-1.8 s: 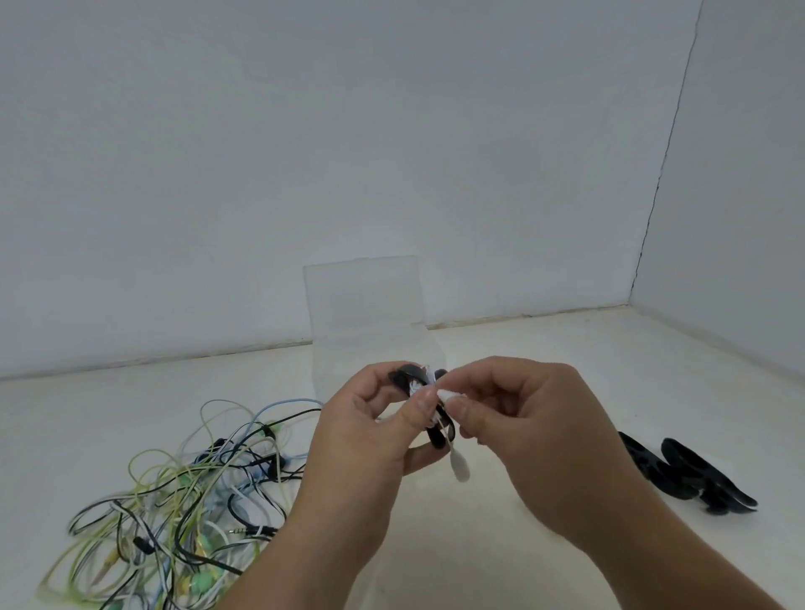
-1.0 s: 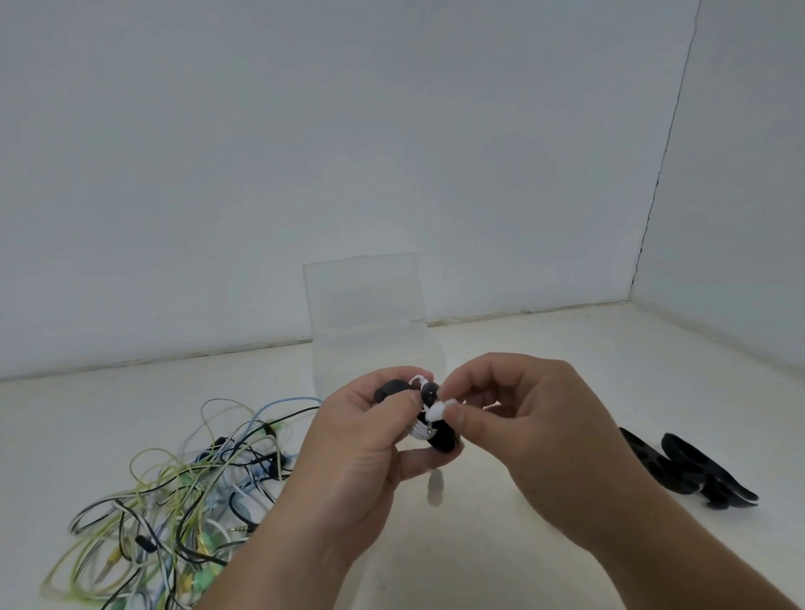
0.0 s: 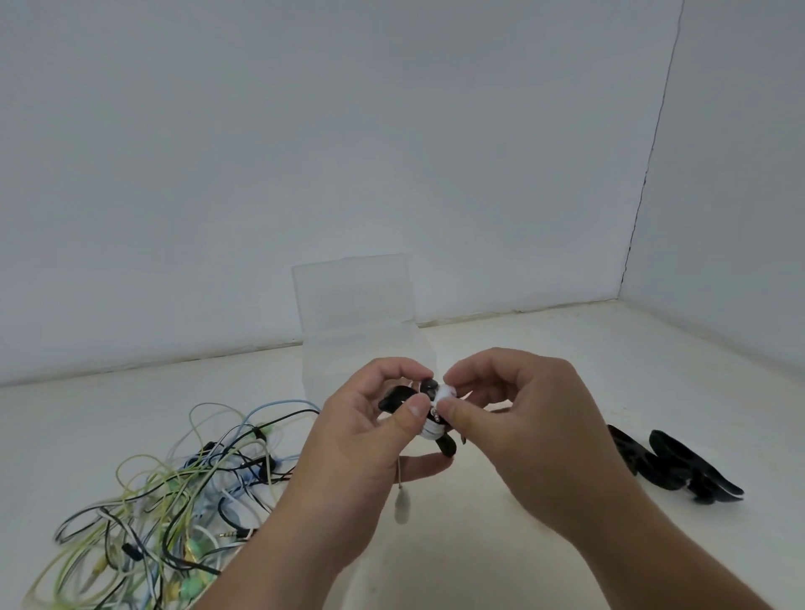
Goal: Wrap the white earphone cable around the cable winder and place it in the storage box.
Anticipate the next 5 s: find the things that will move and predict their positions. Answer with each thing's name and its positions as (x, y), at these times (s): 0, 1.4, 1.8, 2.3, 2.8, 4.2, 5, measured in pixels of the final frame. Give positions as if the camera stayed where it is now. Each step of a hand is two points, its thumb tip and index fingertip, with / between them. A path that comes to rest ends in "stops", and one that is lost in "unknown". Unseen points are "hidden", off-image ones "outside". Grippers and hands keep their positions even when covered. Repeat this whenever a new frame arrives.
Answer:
black cable winder wrapped with white earphones: (426, 413) (432, 411) (440, 431) (430, 426) (432, 420) (411, 385) (405, 391)
left hand: (437, 396)/(433, 382) (436, 398)/(438, 390) (441, 417)/(459, 393) (435, 411)/(442, 402) (439, 412)/(438, 393) (390, 371)/(404, 354) (402, 394)/(416, 365)
right hand: (436, 401)/(445, 389) (438, 390)/(441, 388) (445, 397)/(441, 401) (439, 405)/(436, 408) (447, 390)/(439, 392) (465, 418)/(452, 404) (457, 384)/(443, 390)

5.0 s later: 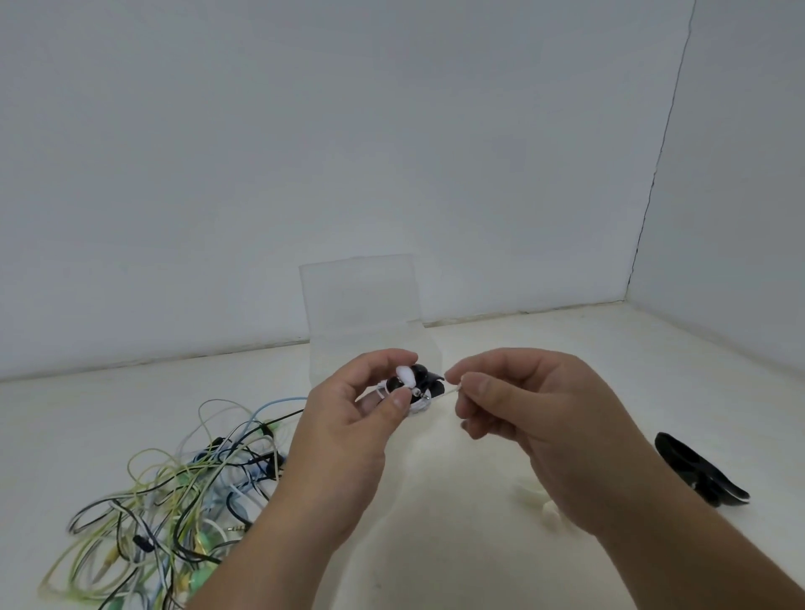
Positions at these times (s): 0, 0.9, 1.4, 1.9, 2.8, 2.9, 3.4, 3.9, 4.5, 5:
black cable winder wrapped with white earphones: (413, 390) (450, 422) (452, 438) (433, 424) (430, 402) (430, 403) (439, 409) (424, 403) (355, 332) (336, 387)
left hand: (408, 393)/(423, 364) (443, 419)/(461, 389) (443, 430)/(453, 409) (421, 404)/(432, 390) (422, 395)/(426, 360) (439, 388)/(427, 364) (435, 401)/(427, 378) (422, 423)/(420, 394) (356, 337)/(341, 345) (342, 368)/(318, 358)
right hand: (464, 383)/(450, 389) (474, 387)/(464, 402) (462, 396)/(456, 403) (437, 413)/(435, 415) (442, 399)/(439, 381) (440, 400)/(435, 381) (456, 417)/(451, 386) (445, 426)/(452, 389) (450, 438)/(447, 404) (446, 444)/(439, 411)

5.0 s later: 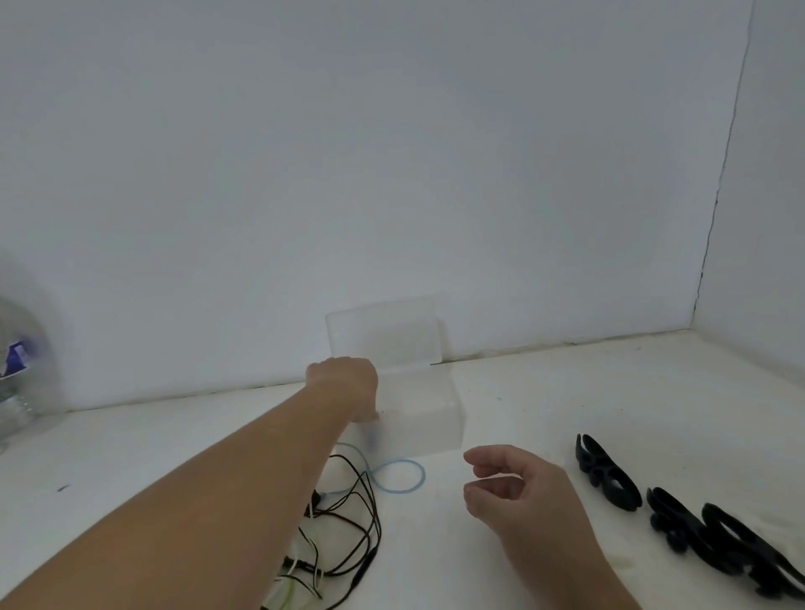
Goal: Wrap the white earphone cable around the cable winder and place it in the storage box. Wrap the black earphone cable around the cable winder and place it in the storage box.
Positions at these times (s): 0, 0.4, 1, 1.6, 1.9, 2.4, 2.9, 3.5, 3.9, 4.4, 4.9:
black earphones: (346, 522) (346, 522) (365, 543) (392, 530) (449, 457) (444, 527) (487, 509) (483, 515) (491, 493) (487, 493) (470, 533)
left hand: (378, 407)/(354, 399) (335, 398)/(334, 407) (340, 510)/(345, 508) (376, 419)/(385, 448) (362, 444)/(354, 473) (397, 458)/(414, 429) (363, 415)/(351, 462) (397, 462)/(388, 468) (360, 433)/(343, 474) (407, 469)/(398, 498) (406, 496)/(427, 481)
right hand: (467, 498)/(459, 464) (426, 548)/(412, 527) (408, 558)/(389, 509) (404, 507)/(413, 540) (558, 428)/(545, 435) (406, 489)/(403, 487) (625, 415)/(603, 429) (470, 433)/(450, 475) (662, 395)/(631, 417) (464, 475)/(463, 399) (387, 513)/(398, 507)

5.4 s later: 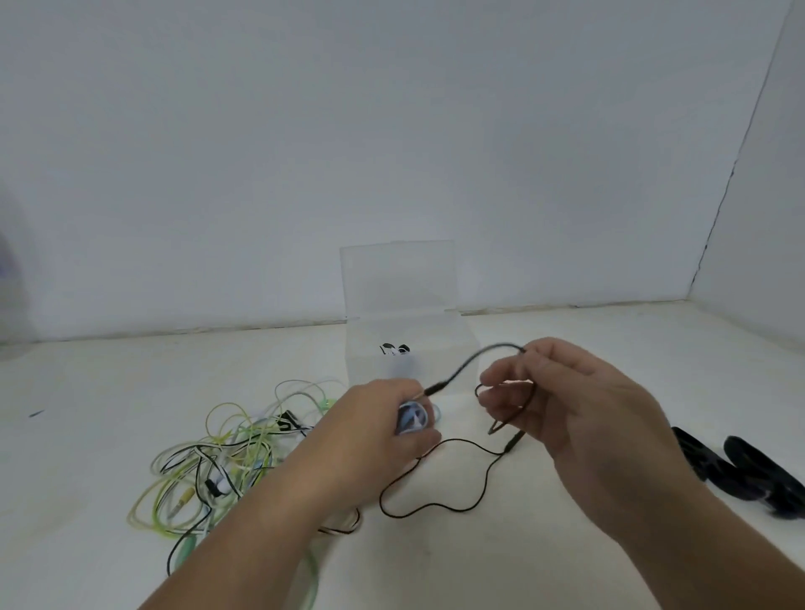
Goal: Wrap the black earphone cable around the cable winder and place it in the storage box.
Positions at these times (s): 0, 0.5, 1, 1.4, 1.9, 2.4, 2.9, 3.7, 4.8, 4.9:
black earphones: (496, 440) (478, 428) (463, 426) (468, 411) (558, 375) (574, 382) (568, 400) (569, 415) (568, 439) (567, 439)
tangled bunch of colored earphones: (235, 475) (246, 483) (233, 475) (233, 475) (273, 483) (298, 491) (293, 485) (290, 497) (288, 506) (287, 504)
left hand: (442, 427)/(425, 421) (328, 385)/(313, 370) (407, 429)/(402, 401) (456, 394)/(464, 405) (393, 423)/(379, 430) (376, 351)/(341, 405) (307, 366)/(285, 381) (324, 397)/(327, 394) (393, 434)/(399, 452) (395, 435)/(402, 445)
right hand: (518, 362)/(511, 379) (541, 394)/(591, 421) (499, 442)/(514, 441) (465, 416)/(463, 442) (647, 303)/(610, 313) (661, 321)/(648, 316) (632, 328)/(610, 329) (674, 327)/(666, 341) (631, 328)/(638, 362) (628, 329)/(635, 361)

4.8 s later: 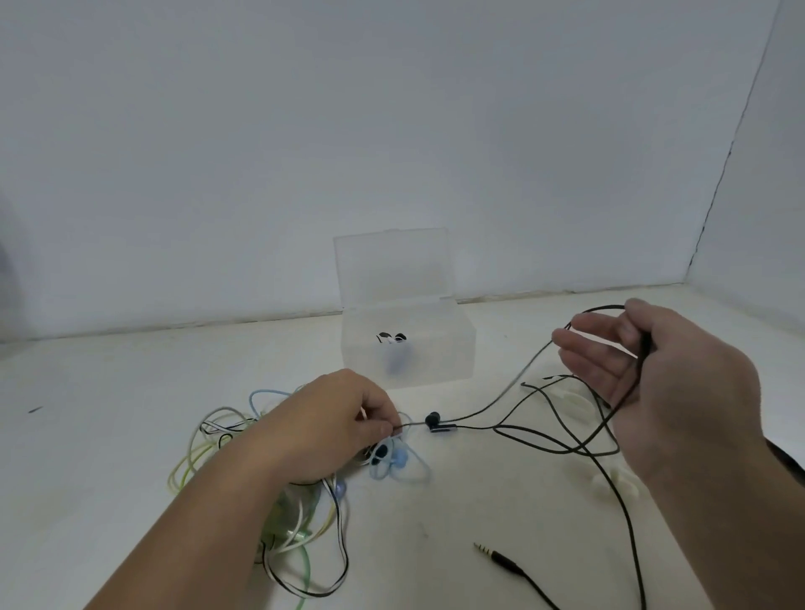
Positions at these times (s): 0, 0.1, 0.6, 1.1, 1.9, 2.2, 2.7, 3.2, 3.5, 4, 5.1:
black earphones: (563, 421) (562, 422) (559, 420) (560, 422) (568, 413) (574, 418) (580, 448) (546, 427) (532, 423) (533, 411) (498, 447)
tangled bunch of colored earphones: (287, 493) (285, 491) (290, 488) (290, 500) (253, 459) (258, 458) (247, 465) stops
white cable winder: (613, 480) (613, 480) (613, 480) (613, 480) (613, 480) (613, 480) (613, 480) (613, 480) (613, 480) (613, 480) (456, 352)
left hand: (390, 421)/(397, 438) (392, 422)/(399, 431) (374, 369)/(372, 372) (367, 405)/(373, 433) (399, 354)/(429, 368) (440, 457)/(418, 452) (505, 510)/(529, 481) (514, 451)/(517, 455) (477, 380)/(477, 375) (662, 592)/(672, 473) (463, 363)/(447, 314)
right hand: (626, 310)/(632, 343) (622, 310)/(629, 342) (604, 304)/(612, 339) (602, 304)/(611, 337) (648, 299)/(636, 319) (618, 307)/(604, 323) (575, 324)/(552, 341) (544, 327)/(536, 349) (524, 365)/(519, 384) (578, 329)/(558, 337) (484, 413)/(486, 441)

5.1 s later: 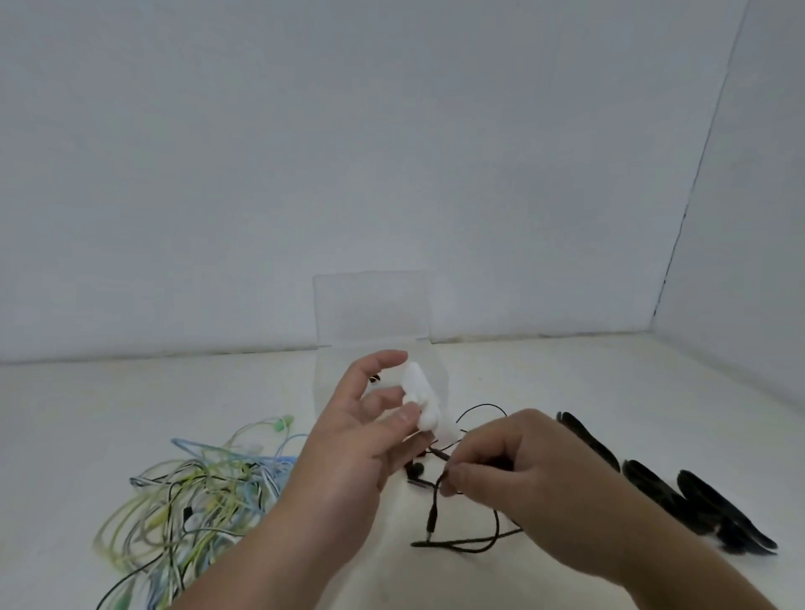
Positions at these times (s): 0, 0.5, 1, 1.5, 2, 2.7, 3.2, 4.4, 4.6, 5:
black earphones: (459, 503) (479, 496) (479, 496) (476, 499) (478, 495) (478, 499) (476, 499) (475, 509) stops
white cable winder: (424, 400) (465, 435) (459, 428) (443, 430) (431, 429) (448, 434) (448, 440) (442, 437) stops
left hand: (430, 413)/(416, 361) (461, 435)/(461, 396) (453, 447)/(454, 382) (480, 471)/(469, 396) (445, 441)/(449, 391) (443, 436)/(455, 381) (426, 436)/(453, 388) (438, 459)/(464, 388) (454, 463)/(466, 393) (454, 468)/(470, 397)
right hand: (447, 466)/(448, 496) (476, 404)/(474, 434) (478, 419)/(487, 456) (479, 422)/(482, 450) (509, 407)/(504, 435) (488, 417)/(486, 447) (478, 445)/(516, 467) (446, 440)/(451, 455) (443, 449)/(445, 459) (459, 446)/(454, 453)

